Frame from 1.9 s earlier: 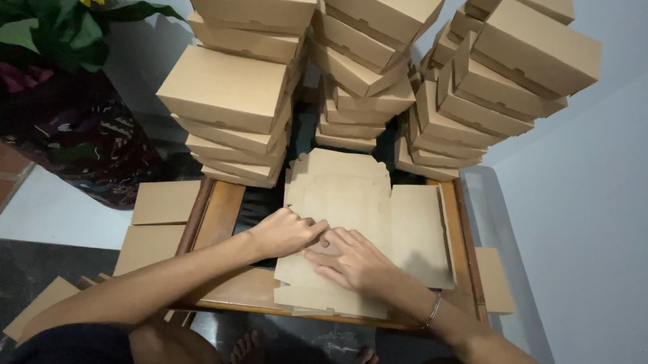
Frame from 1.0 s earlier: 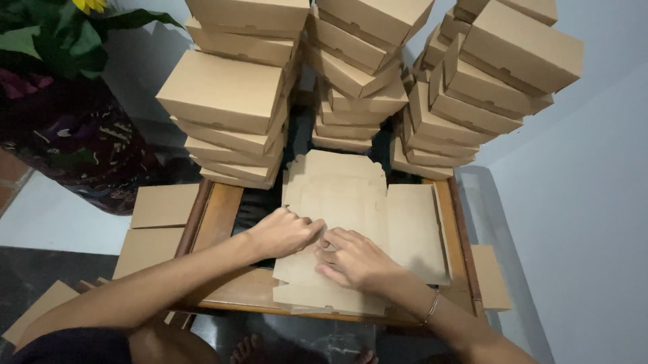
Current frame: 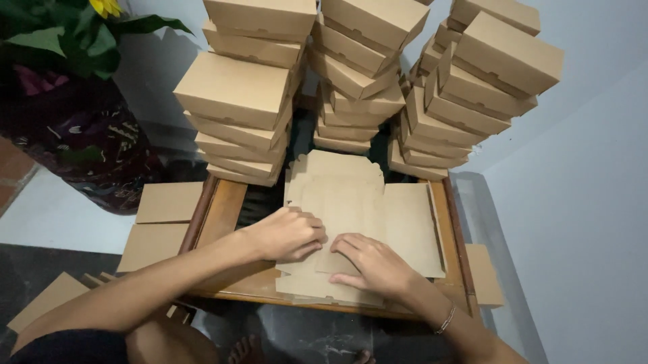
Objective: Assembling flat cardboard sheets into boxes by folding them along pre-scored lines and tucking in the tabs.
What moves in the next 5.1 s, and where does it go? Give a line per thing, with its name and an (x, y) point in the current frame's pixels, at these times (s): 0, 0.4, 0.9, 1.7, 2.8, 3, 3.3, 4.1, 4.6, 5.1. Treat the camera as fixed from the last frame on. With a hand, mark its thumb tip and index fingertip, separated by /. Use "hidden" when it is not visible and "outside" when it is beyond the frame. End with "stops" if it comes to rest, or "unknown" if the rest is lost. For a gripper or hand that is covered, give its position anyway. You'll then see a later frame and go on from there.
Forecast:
flat die-cut cardboard box sheet: (361, 225) (359, 225) (358, 223) (355, 215) (346, 222) stops
left hand: (321, 246)/(309, 244) (332, 267)/(311, 251) (326, 271)/(315, 260) (333, 250)/(322, 256) (324, 251)/(303, 250) (322, 251)/(311, 248) (322, 251)/(318, 238) (331, 251)/(344, 231) (326, 244)/(338, 230) (322, 238)/(338, 220)
right hand: (333, 279)/(336, 255) (345, 274)/(346, 266) (355, 271)/(349, 261) (349, 244)/(355, 254) (345, 247)/(339, 239) (347, 251)/(343, 237) (347, 253)/(347, 245) (344, 260)/(348, 248) (335, 264)/(342, 246) (309, 268)/(326, 241)

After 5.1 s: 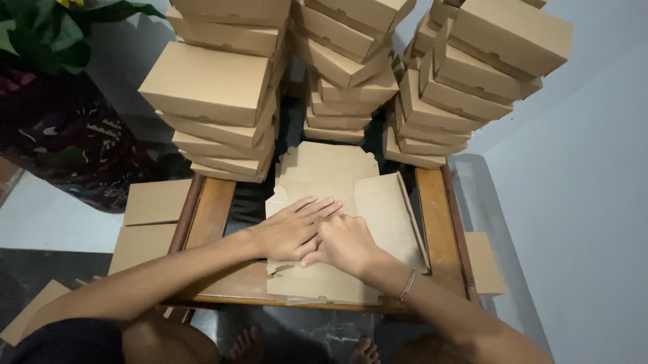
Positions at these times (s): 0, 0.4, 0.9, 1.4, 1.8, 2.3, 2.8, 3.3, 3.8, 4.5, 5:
flat die-cut cardboard box sheet: (341, 221) (344, 222) (342, 226) (342, 227) (335, 226) (328, 220) (328, 220) (328, 222) (325, 220) stops
left hand: (319, 238)/(337, 217) (320, 238)/(337, 217) (329, 255)/(347, 222) (343, 268)/(350, 235) (338, 260)/(337, 254) (335, 250)/(328, 249) (336, 247)/(338, 234) (337, 247)/(343, 231) (332, 249)/(348, 230) (330, 246)/(349, 227) (330, 243)/(346, 227)
right hand: (307, 269)/(325, 240) (302, 266)/(331, 234) (343, 266)/(370, 240) (356, 285)/(368, 250) (353, 282)/(356, 247) (346, 275)/(349, 256) (348, 272)/(342, 262) (344, 278)/(339, 271) (348, 275)/(338, 264) (343, 260)/(340, 256) (340, 256)/(343, 253)

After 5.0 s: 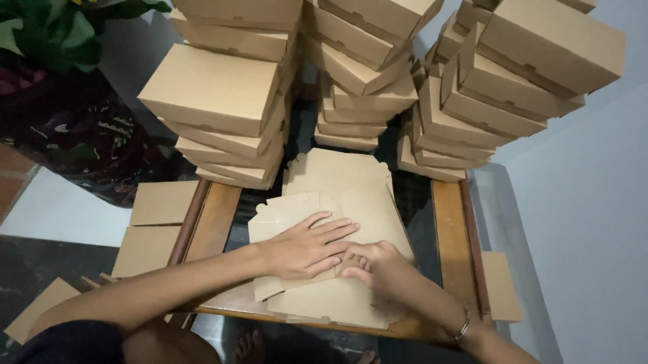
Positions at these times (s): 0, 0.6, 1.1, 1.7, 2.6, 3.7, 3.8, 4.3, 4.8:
left hand: (334, 262)/(351, 245) (341, 276)/(356, 245) (338, 270)/(355, 244) (338, 269)/(358, 243) (340, 269)/(359, 245) (339, 267)/(358, 243) (340, 268)/(359, 242) (347, 267)/(357, 242) (343, 267)/(339, 269)
right hand: (344, 275)/(348, 273) (349, 276)/(360, 262) (363, 287)/(356, 272) (354, 316)/(352, 282) (361, 301)/(350, 280) (358, 305)/(358, 280) (357, 305)/(352, 280) (360, 305)/(350, 280) (383, 307)/(379, 263)

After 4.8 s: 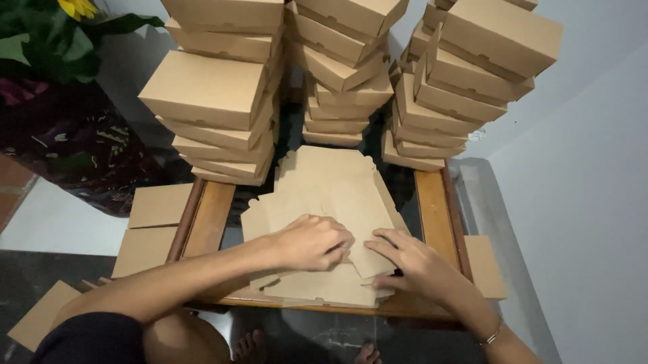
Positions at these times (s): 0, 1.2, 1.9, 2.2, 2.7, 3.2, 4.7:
flat die-cut cardboard box sheet: (322, 230) (304, 219) (298, 223) (297, 222) (298, 222) stops
left hand: (334, 249)/(331, 252) (330, 252)/(315, 247) (340, 270)/(328, 261) (330, 268)/(329, 262) (326, 259)/(325, 262) (334, 257)/(334, 252) (335, 250)/(357, 243)
right hand: (373, 286)/(367, 245) (367, 269)/(364, 232) (357, 262)/(361, 261) (353, 262)/(362, 261) (359, 258)/(364, 261) (358, 249)/(364, 254) (356, 263)/(366, 231)

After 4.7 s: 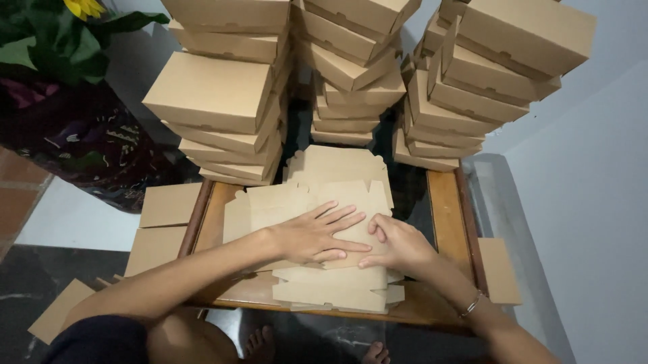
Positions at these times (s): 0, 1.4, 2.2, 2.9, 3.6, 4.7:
flat die-cut cardboard box sheet: (309, 224) (304, 221) (302, 228) (304, 226) (301, 224) (291, 227)
left hand: (342, 256)/(365, 248) (341, 250)/(361, 241) (338, 259)/(349, 238) (334, 252)/(339, 236) (327, 248)/(327, 243) (360, 271)/(362, 259)
right hand: (364, 270)/(373, 236) (354, 258)/(376, 217) (377, 249)/(380, 236) (379, 240)/(378, 230) (398, 248)/(385, 239) (361, 247)/(368, 245)

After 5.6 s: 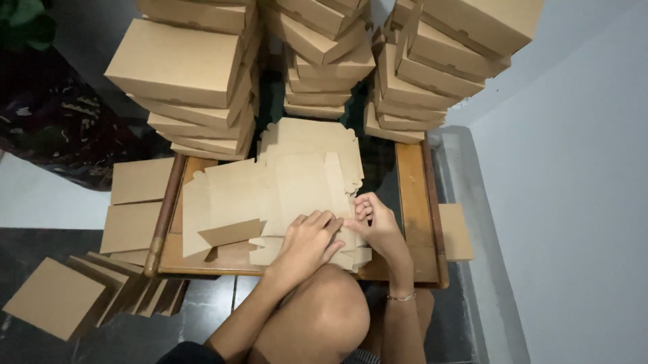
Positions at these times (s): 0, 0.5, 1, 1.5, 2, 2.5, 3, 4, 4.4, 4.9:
flat die-cut cardboard box sheet: (269, 200) (269, 200) (269, 199) (271, 199) (272, 198) (271, 200) (269, 199) (272, 205) (293, 201) (293, 200)
left hand: (342, 244)/(342, 223) (341, 244)/(342, 222) (340, 235)/(341, 223) (338, 227)/(341, 224) (339, 225)/(340, 225) (338, 226)/(339, 224) (336, 222)/(340, 223) (326, 234)/(334, 226) (259, 218)/(253, 199) (248, 221)/(258, 211)
right hand: (341, 224)/(353, 205) (344, 223)/(355, 206) (340, 225)/(352, 206) (344, 227)/(354, 208) (342, 224)/(354, 205) (339, 227)/(350, 204) (341, 226)/(351, 202) (343, 233)/(343, 230) (375, 226)/(375, 222) (371, 228)/(386, 204)

